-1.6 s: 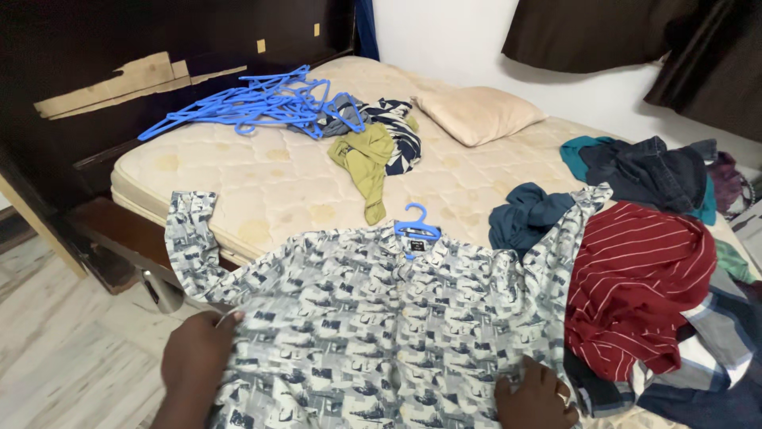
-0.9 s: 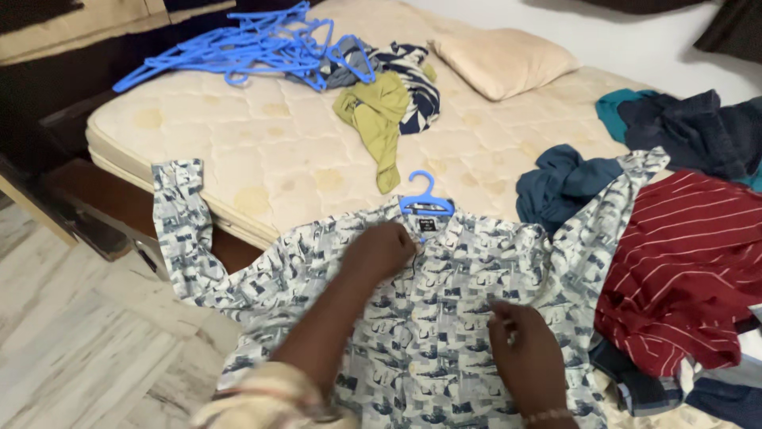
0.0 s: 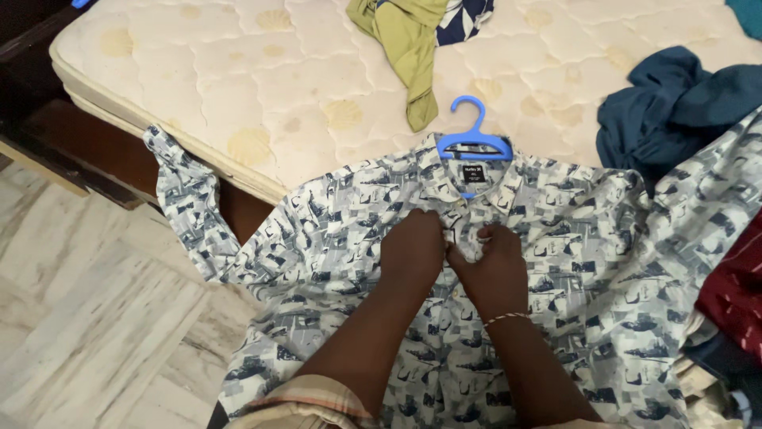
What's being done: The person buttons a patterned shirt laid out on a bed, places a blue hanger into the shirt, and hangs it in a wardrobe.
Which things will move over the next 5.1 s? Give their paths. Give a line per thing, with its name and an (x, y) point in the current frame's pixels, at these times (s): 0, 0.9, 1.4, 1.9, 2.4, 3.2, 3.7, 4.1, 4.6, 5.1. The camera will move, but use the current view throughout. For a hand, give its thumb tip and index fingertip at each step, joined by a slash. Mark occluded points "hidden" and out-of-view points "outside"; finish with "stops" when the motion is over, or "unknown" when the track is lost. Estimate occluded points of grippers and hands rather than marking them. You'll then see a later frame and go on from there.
left hand: (442, 242)/(435, 234) (450, 243)/(439, 243) (453, 243)/(439, 242) (462, 243)/(447, 244) (466, 243)/(450, 243) (463, 240)/(452, 242) (456, 239)/(451, 238) (468, 240)/(452, 243) (457, 229)/(449, 241) (446, 232)/(440, 239)
right hand: (448, 249)/(483, 235) (470, 239)/(485, 241) (484, 240)/(488, 239) (476, 241)/(492, 238) (475, 240)/(478, 242) (470, 236)/(469, 238) (483, 236)/(473, 237) (466, 245)/(467, 242) (461, 243)/(463, 241) (464, 246)/(460, 253)

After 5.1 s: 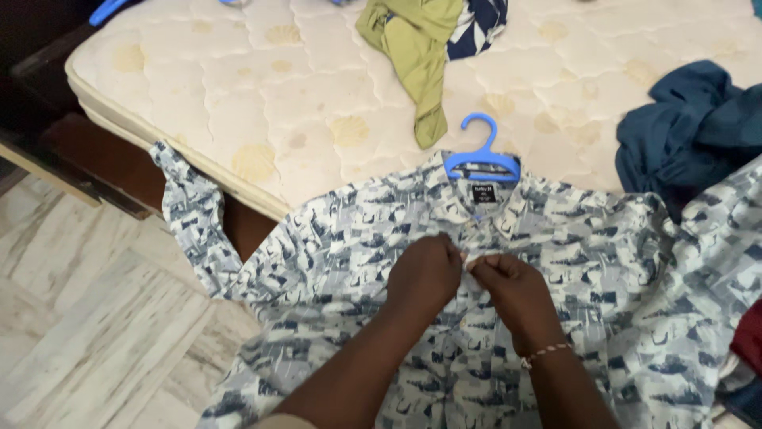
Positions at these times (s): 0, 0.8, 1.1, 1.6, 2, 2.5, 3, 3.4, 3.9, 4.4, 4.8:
grey and white patterned shirt: (462, 312) (465, 301) (464, 300) (463, 303) (462, 304) (461, 306) (459, 307) (460, 306) (462, 295) stops
left hand: (458, 251)/(451, 259) (467, 293)/(458, 295) (460, 256)/(449, 254) (470, 259)/(454, 251) (464, 260)/(455, 247) (454, 268)/(469, 241) (454, 252)/(463, 234) (447, 241)/(452, 235) (463, 249)/(451, 236) (457, 230)/(441, 228) (471, 240)/(467, 227)
right hand: (476, 266)/(473, 272) (478, 260)/(495, 276) (464, 262)/(499, 268) (480, 260)/(492, 259) (477, 257)/(493, 245) (482, 250)/(492, 250) (470, 253)/(487, 241) (470, 235)/(494, 248) (488, 243)/(505, 240) (511, 235)/(516, 236) (481, 241)/(491, 241)

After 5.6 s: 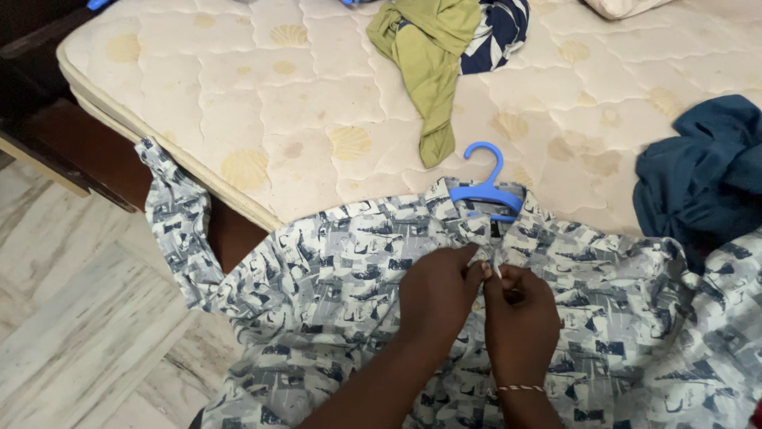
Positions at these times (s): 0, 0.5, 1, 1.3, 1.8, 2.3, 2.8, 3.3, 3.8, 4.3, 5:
left hand: (480, 264)/(475, 247) (484, 267)/(480, 261) (478, 260)/(479, 259) (478, 259)/(480, 257) (486, 265)/(473, 259) (472, 256)/(469, 256) (474, 265)/(468, 261) (468, 263)/(463, 257) (466, 260)/(459, 248) (469, 254)/(465, 258) (465, 262)/(462, 272)
right hand: (488, 270)/(502, 274) (492, 272)/(499, 273) (497, 269)/(488, 267) (499, 269)/(491, 263) (478, 272)/(482, 266) (480, 276)/(482, 269) (478, 276)/(480, 271) (473, 275)/(479, 269) (468, 281)/(483, 268) (465, 281)/(476, 271) (462, 284)/(476, 275)

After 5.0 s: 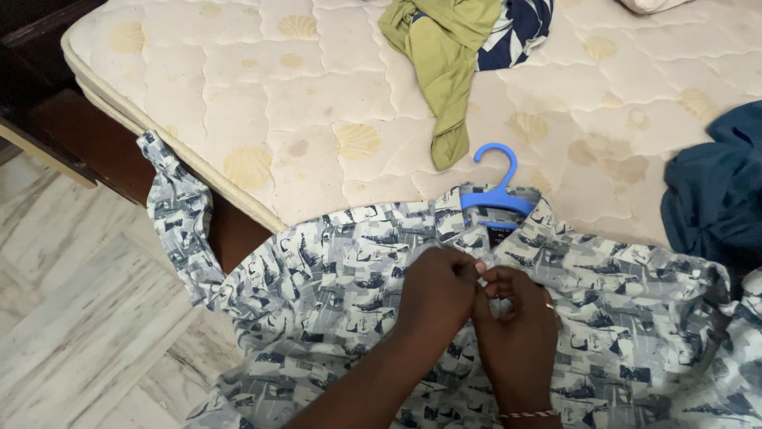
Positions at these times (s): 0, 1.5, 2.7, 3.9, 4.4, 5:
left hand: (477, 265)/(473, 275) (475, 263)/(459, 245) (478, 255)/(455, 246) (480, 272)/(473, 257) (474, 283)/(472, 273) (478, 282)/(470, 276)
right hand: (473, 288)/(488, 278) (480, 280)/(489, 282) (482, 284)/(492, 272) (493, 281)/(501, 272) (477, 291)/(494, 294) (480, 289)/(500, 290)

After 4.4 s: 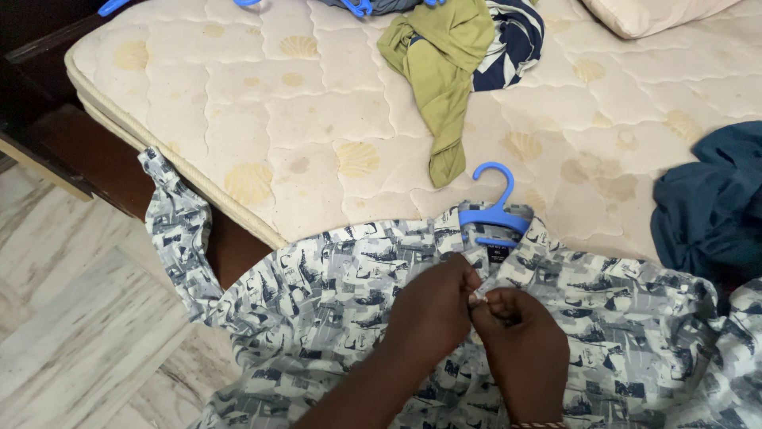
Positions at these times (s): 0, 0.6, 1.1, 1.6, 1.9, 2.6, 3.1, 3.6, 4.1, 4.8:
grey and white patterned shirt: (469, 343) (465, 335) (467, 333) (470, 330) (478, 332) (457, 320) (456, 379) hidden hidden hidden
blue plastic hanger: (495, 212) (495, 212) (495, 212) (495, 212) (495, 212) (486, 215) (496, 310) hidden hidden hidden
left hand: (469, 297)/(468, 287) (474, 296)/(466, 290) (478, 301)/(462, 297) (473, 309)/(458, 304) (472, 313)/(462, 306) (460, 317)/(451, 308) (411, 356)/(417, 325) unknown
right hand: (473, 305)/(489, 308) (476, 303)/(495, 304) (488, 302)/(498, 305) (481, 306)/(499, 314) (521, 268)/(528, 280) (472, 235)/(508, 207) (493, 308)/(508, 272) unknown

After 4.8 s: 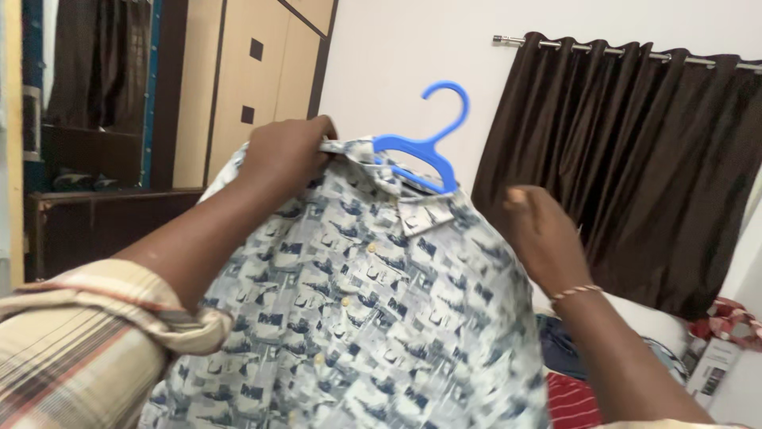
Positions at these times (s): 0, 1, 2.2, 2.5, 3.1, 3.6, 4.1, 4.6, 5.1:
grey and white patterned shirt: (351, 310) (385, 310) (342, 283) (317, 287) (261, 261) (175, 224) outside outside outside
blue plastic hanger: (425, 149) (445, 144) (398, 130) (375, 147) (257, 121) (167, 21) outside outside outside
left hand: (328, 152)/(329, 139) (316, 173)/(305, 161) (283, 147)/(265, 144) (274, 155)/(269, 150) (212, 139)/(203, 136) (90, 52)/(80, 48) outside outside outside
right hand: (513, 196)/(514, 197) (492, 209)/(498, 208) (452, 217)/(464, 206) (421, 222)/(419, 208) (323, 205)/(314, 185) (259, 135)/(239, 103) (90, 88)/(64, 52) outside outside

